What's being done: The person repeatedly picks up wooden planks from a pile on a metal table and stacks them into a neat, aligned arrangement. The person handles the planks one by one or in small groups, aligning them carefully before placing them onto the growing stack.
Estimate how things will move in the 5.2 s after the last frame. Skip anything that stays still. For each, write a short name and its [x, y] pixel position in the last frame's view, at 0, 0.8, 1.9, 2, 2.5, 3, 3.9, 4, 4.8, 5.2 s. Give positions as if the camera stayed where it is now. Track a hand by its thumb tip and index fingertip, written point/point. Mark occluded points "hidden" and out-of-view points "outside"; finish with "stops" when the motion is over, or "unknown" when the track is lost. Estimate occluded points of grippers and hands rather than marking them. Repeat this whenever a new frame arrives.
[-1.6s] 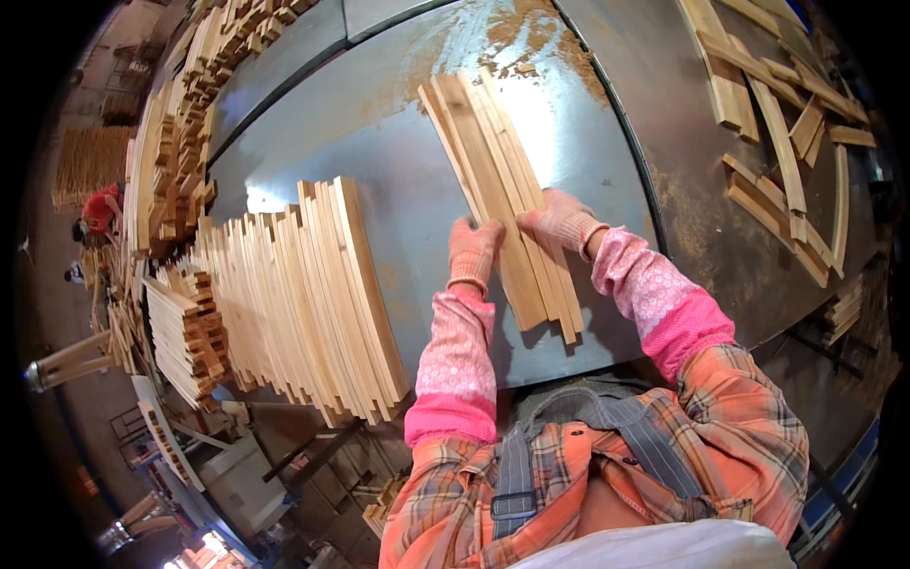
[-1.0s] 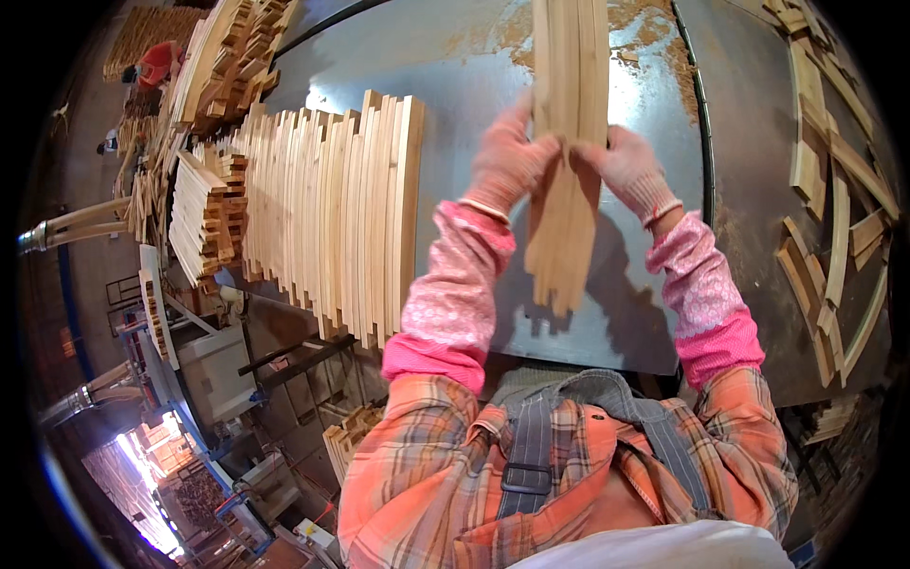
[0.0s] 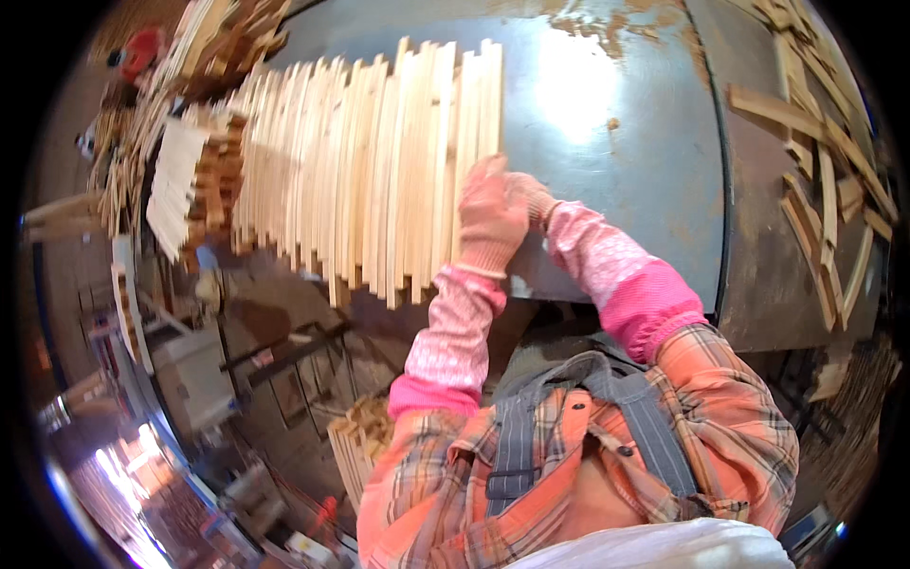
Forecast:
bundle of wooden planks: [469, 156] [555, 146] [555, 146] [555, 146] [555, 146] [555, 146] hidden hidden hidden hidden
bundle of three wooden planks: [793, 92] [833, 163] [686, 196] [660, 197] [555, 167] [555, 172] [533, 159] stops
bundle of curved wooden planks: [810, 249] [810, 249] [810, 249] [810, 249] [810, 249] [810, 249] [794, 258] [791, 262] [798, 243] [682, 194]
wooden plank: hidden [761, 117] [761, 117] [761, 117] [761, 117] [762, 120] [764, 127] [766, 128] [748, 158] [640, 184]
left hand: [516, 187]/[499, 158] [748, 99]/[728, 49] [661, 230]/[664, 224] [640, 225]/[639, 219] [554, 204]/[503, 173] [556, 210]/[500, 177] [745, 123]/[719, 79] [750, 128]/[723, 83] [741, 253]/[736, 237] [666, 282]/[643, 261]
right hand: [485, 197]/[481, 196] [809, 209]/[825, 215] [695, 272]/[670, 242] [676, 279]/[653, 257] [570, 289]/[571, 280] [564, 270]/[569, 264] [804, 302]/[821, 257] [804, 305]/[820, 261] [817, 300]/[816, 272] [691, 219]/[690, 198]

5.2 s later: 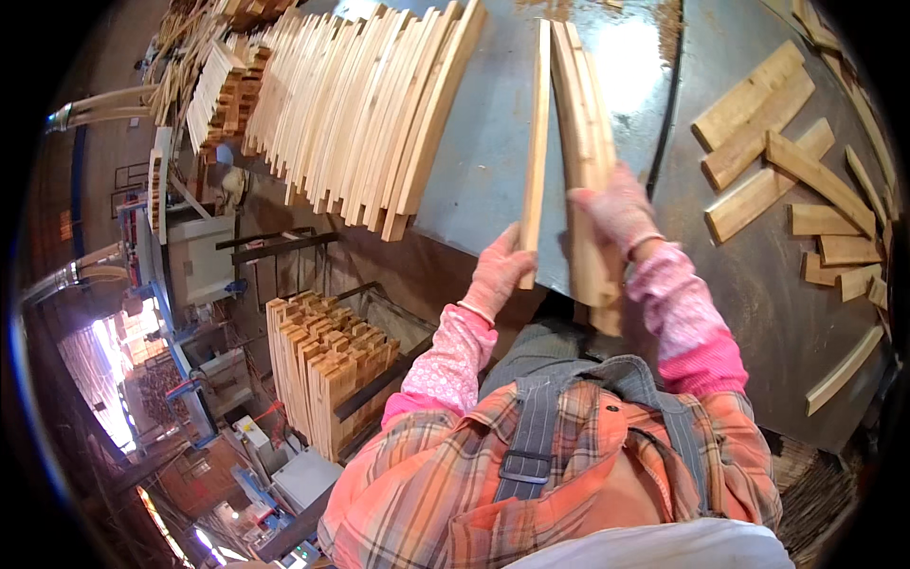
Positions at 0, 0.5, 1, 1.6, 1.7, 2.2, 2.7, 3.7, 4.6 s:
bundle of curved wooden planks: [589, 171] [507, 157] [474, 146] [466, 148] [474, 140] [470, 96] [459, 112] [459, 112] hidden
wooden plank: [536, 149] [489, 141] [452, 148] [441, 153] [452, 145] hidden hidden hidden hidden
pair of wooden planks: [754, 114] [754, 114] [754, 114] [754, 114] [754, 114] [754, 114] [778, 121] [706, 147] [525, 102]
wooden plank: [768, 182] [768, 182] [768, 182] [768, 182] [768, 182] [768, 182] [768, 182] [776, 135] [525, 115]
wooden plank: [825, 178] [825, 178] [825, 178] [825, 178] [825, 178] [825, 178] [828, 193] [789, 161] [540, 128]
left hand: [532, 254]/[527, 229] [524, 177]/[480, 147] [445, 151]/[480, 138] [416, 167]/[446, 167] [420, 156]/[439, 156] [502, 107]/[481, 80] [724, 173]/[717, 114] [669, 189]/[646, 177] [526, 172]/[505, 140]
right hand: [584, 198]/[604, 180] [558, 203]/[554, 199] [603, 244]/[605, 232] [575, 239]/[580, 226] [576, 239]/[583, 226] [725, 189]/[741, 182] [794, 162]/[818, 200] [729, 204]/[757, 195] [545, 219]/[542, 202]

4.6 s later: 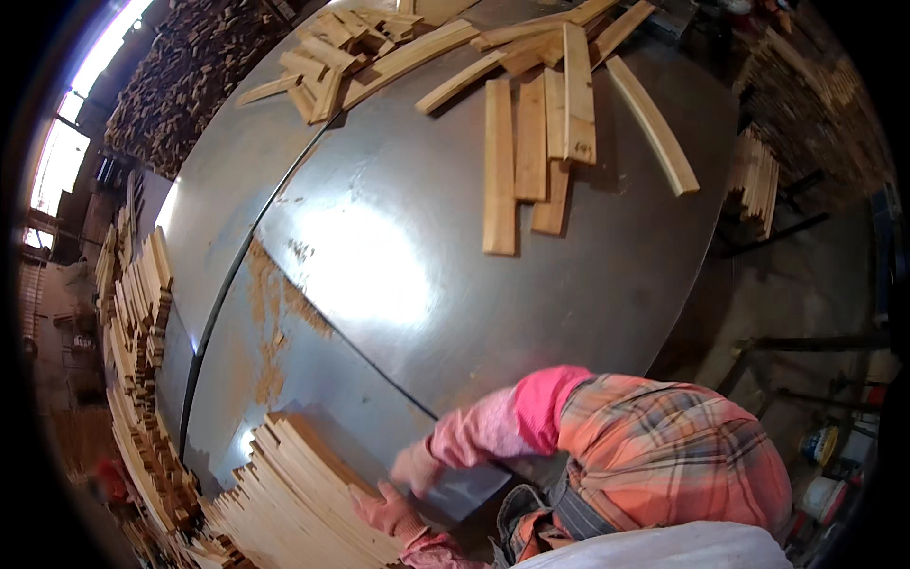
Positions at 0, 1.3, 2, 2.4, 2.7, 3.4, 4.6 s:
pair of wooden planks: [409, 60] [391, 79] [486, 117] [486, 117] [486, 117] [413, 252] [421, 322]
curved wooden plank: [579, 92] [579, 92] [579, 92] [579, 92] [591, 121] [574, 221] [503, 240]
curved wooden plank: [654, 124] [654, 124] [654, 124] [635, 155] [633, 167] [622, 205] [622, 205]
left hand: [383, 483]/[355, 484] [444, 274]/[409, 263] [401, 214]/[382, 218] [522, 65]/[495, 65] [527, 93]/[512, 83] [441, 313]/[391, 320] [443, 373]/[433, 360]
right hand: [421, 489]/[412, 480] [403, 58]/[415, 49] [500, 87]/[504, 86] [594, 57]/[616, 58] [578, 88]/[598, 74] [600, 162]/[590, 163] [588, 345]/[569, 317]

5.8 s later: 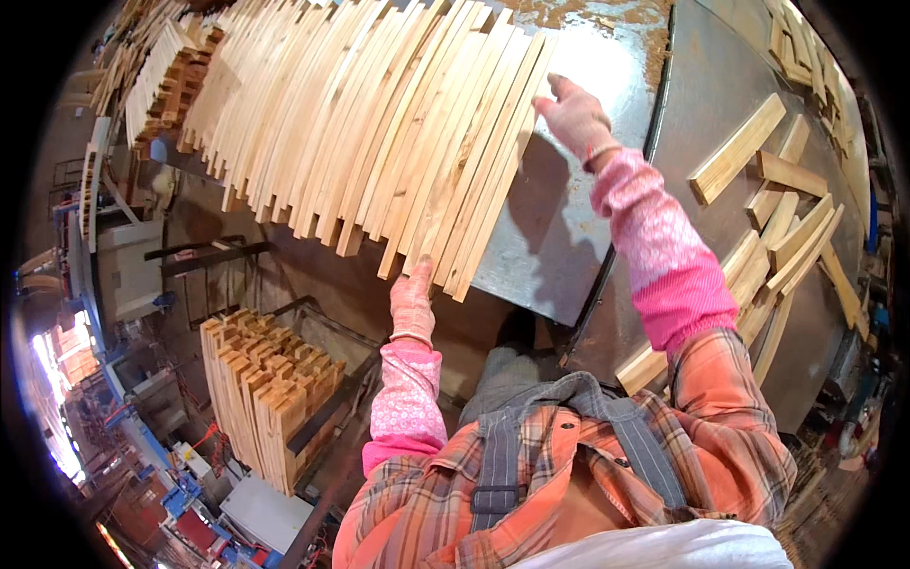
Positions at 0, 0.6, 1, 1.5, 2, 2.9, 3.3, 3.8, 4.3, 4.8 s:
curved wooden plank: [505, 164] [527, 143] [527, 143] [527, 143] [527, 143] hidden hidden hidden hidden hidden
rough-edged wooden plank: [455, 156] [450, 159] [412, 135] [461, 172] [465, 222] [192, 371] [237, 392] hidden hidden hidden
left hand: [422, 261]/[423, 260] [390, 275]/[391, 270] [311, 282]/[358, 270] [486, 322]/[448, 283] [462, 314]/[443, 284] [194, 369]/[194, 361] [233, 402]/[235, 401] [195, 338]/[187, 325] [554, 218]/[573, 187] [751, 164]/[751, 127]
right hand: [538, 100]/[556, 79] [487, 185]/[492, 179] [384, 226]/[399, 221] [454, 249]/[452, 242] [522, 313]/[505, 295] [431, 228]/[414, 193] [395, 291]/[381, 267] [439, 321]/[450, 292] [761, 325]/[770, 328] [783, 278]/[788, 273]

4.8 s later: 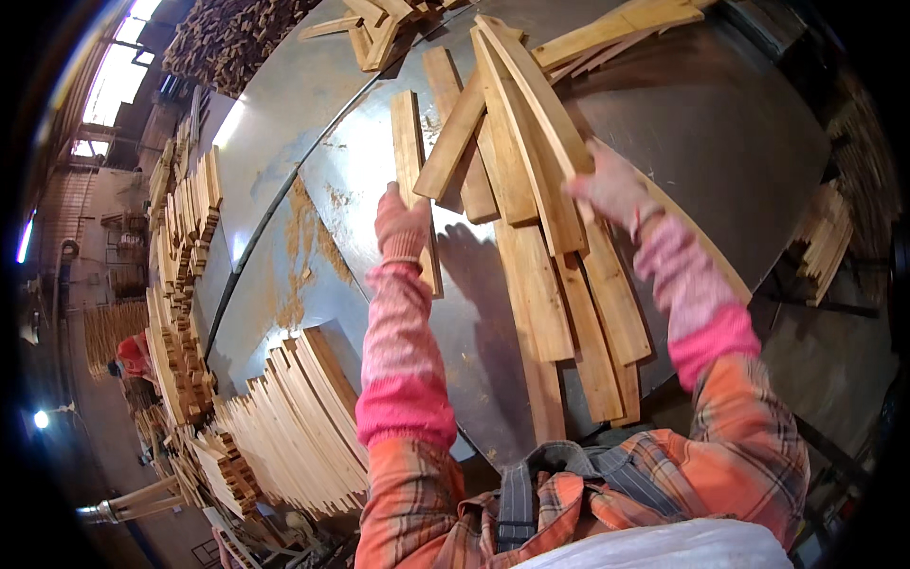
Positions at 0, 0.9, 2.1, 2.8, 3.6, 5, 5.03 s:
wooden plank: [414, 185] [371, 374] hidden hidden hidden hidden hidden
curved wooden plank: [547, 114] [372, 369] hidden hidden hidden hidden hidden
wooden plank: [458, 128] [458, 128] [369, 311] [355, 412] hidden hidden hidden
wooden plank: [508, 156] [508, 156] [391, 298] [369, 409] hidden hidden hidden
long wooden plank: [533, 349] [533, 349] [533, 349] [533, 349] [451, 387] hidden hidden
curved wooden plank: [540, 292] [540, 292] [540, 292] [555, 276] [498, 342] hidden hidden
curved wooden plank: hidden hidden [532, 291] [532, 291] [532, 291] [550, 327] [541, 331]
curved wooden plank: [614, 292] [614, 292] [614, 292] [614, 292] [614, 292] [560, 286] [553, 290]
left hand: [416, 208]/[384, 191] [427, 445]/[416, 426] [408, 382]/[412, 370] [513, 394]/[475, 364] [457, 421]/[455, 389] [559, 353]/[528, 334] [559, 350]/[528, 332]
right hand: [560, 194]/[573, 162] [436, 435]/[427, 388] [425, 370]/[436, 319] [550, 301]/[571, 256] [531, 417]/[538, 363] [585, 371]/[606, 307] [581, 370]/[601, 307]

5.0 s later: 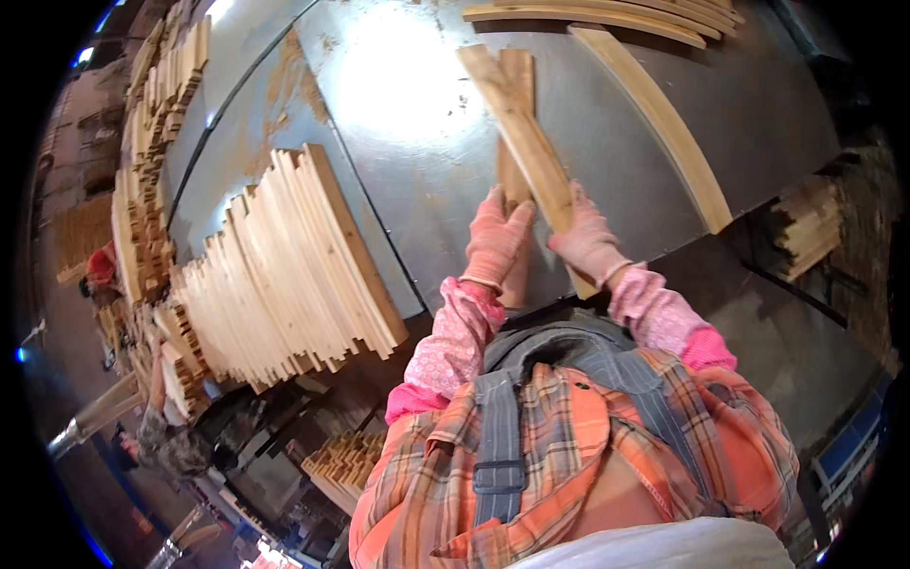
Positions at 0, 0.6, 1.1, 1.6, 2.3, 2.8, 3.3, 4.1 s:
curved wooden plank: [516, 171] [489, 198] [339, 258] [366, 217] [353, 235] hidden hidden hidden
curved wooden plank: [533, 164] [543, 171] [363, 241] [386, 208] [362, 230] hidden hidden hidden
curved wooden plank: [661, 122] [661, 122] [661, 122] [660, 92] [379, 237] [368, 241] [368, 241] hidden
pair of curved wooden planks: hidden hidden hidden hidden outside outside [404, 9] [422, 118]
left hand: [531, 210]/[501, 190] [501, 245]/[481, 213] [383, 287]/[373, 283] [445, 267]/[400, 251] [384, 274]/[361, 269] [453, 186]/[437, 177] [408, 24]/[414, 34] [448, 138]/[409, 148]
right hand: [550, 242]/[580, 184] [570, 241]/[547, 216] [398, 303]/[401, 298] [671, 139]/[697, 109] [384, 265]/[398, 260] outside outside [528, 113]/[517, 92]

